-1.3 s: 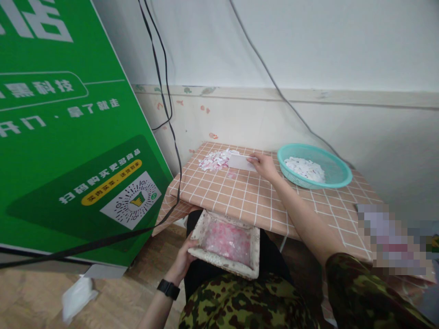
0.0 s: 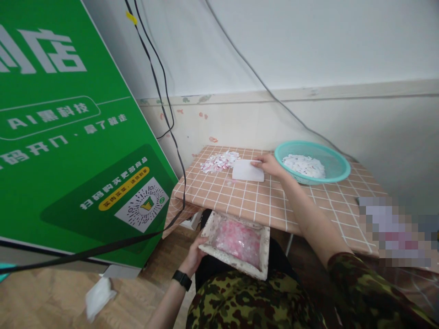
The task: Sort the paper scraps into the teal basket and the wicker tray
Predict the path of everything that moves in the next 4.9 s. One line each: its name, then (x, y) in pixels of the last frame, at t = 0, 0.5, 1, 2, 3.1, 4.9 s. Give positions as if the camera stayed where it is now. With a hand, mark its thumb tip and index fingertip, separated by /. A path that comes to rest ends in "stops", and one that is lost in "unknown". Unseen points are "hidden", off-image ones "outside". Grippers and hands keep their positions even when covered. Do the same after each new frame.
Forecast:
white plastic scraper card: (248, 171) (252, 176) (246, 173) (244, 174) (248, 172) (238, 181)
right hand: (253, 163)/(252, 165) (254, 167)/(255, 170) (251, 164)/(251, 168) (248, 166)/(248, 167) (251, 163)/(251, 162) (243, 177)/(242, 176)

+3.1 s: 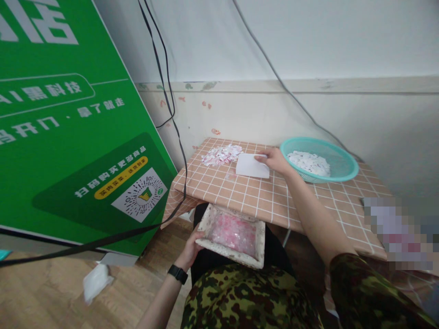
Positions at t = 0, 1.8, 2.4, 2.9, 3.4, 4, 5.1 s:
white plastic scraper card: (252, 166) (241, 176) (241, 167) (243, 177) (241, 190) (241, 168) (239, 174)
right hand: (257, 157)/(255, 157) (247, 171)/(246, 171) (248, 161)/(247, 161) (247, 168)/(246, 169) (245, 180)/(242, 179) (247, 161)/(246, 161) (245, 167)/(243, 167)

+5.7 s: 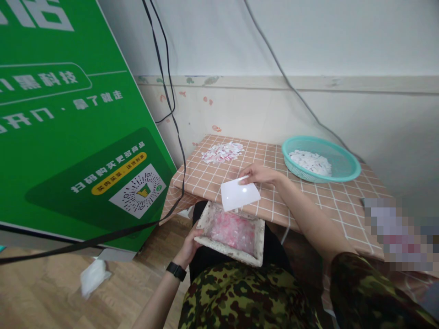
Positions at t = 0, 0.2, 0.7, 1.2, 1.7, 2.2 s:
white plastic scraper card: (239, 193) (242, 162) (246, 163) (246, 165) (239, 172) (237, 179)
right hand: (243, 181)/(239, 180) (252, 157)/(249, 158) (255, 155)/(254, 157) (252, 158)/(251, 160) (246, 165)/(245, 167) (243, 173)/(244, 173)

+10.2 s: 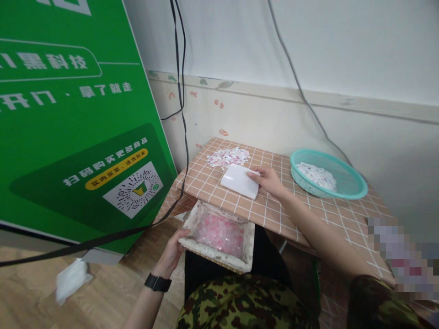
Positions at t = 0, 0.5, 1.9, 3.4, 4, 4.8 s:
white plastic scraper card: (240, 181) (244, 165) (242, 173) (239, 174) (238, 174) (235, 177)
wicker tray with pink scraps: (219, 236) (217, 235) (227, 243) stops
left hand: (189, 230)/(193, 228) (188, 231)/(192, 224) (197, 237)/(201, 227) stops
right hand: (249, 174)/(247, 175) (252, 161)/(252, 160) (249, 166)/(247, 165) (244, 166)/(243, 166) (243, 166)/(241, 167) (240, 168)/(238, 170)

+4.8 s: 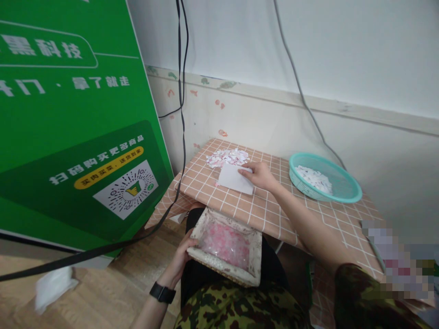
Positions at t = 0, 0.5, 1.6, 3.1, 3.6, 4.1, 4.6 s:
white plastic scraper card: (236, 178) (238, 177) (241, 177) (239, 181) (251, 178) (248, 176) (234, 168)
right hand: (241, 170)/(239, 171) (243, 169)/(240, 168) (245, 169)/(241, 168) (244, 173)/(242, 174) (260, 173)/(258, 170) (256, 172)/(256, 170) (242, 164)/(241, 160)

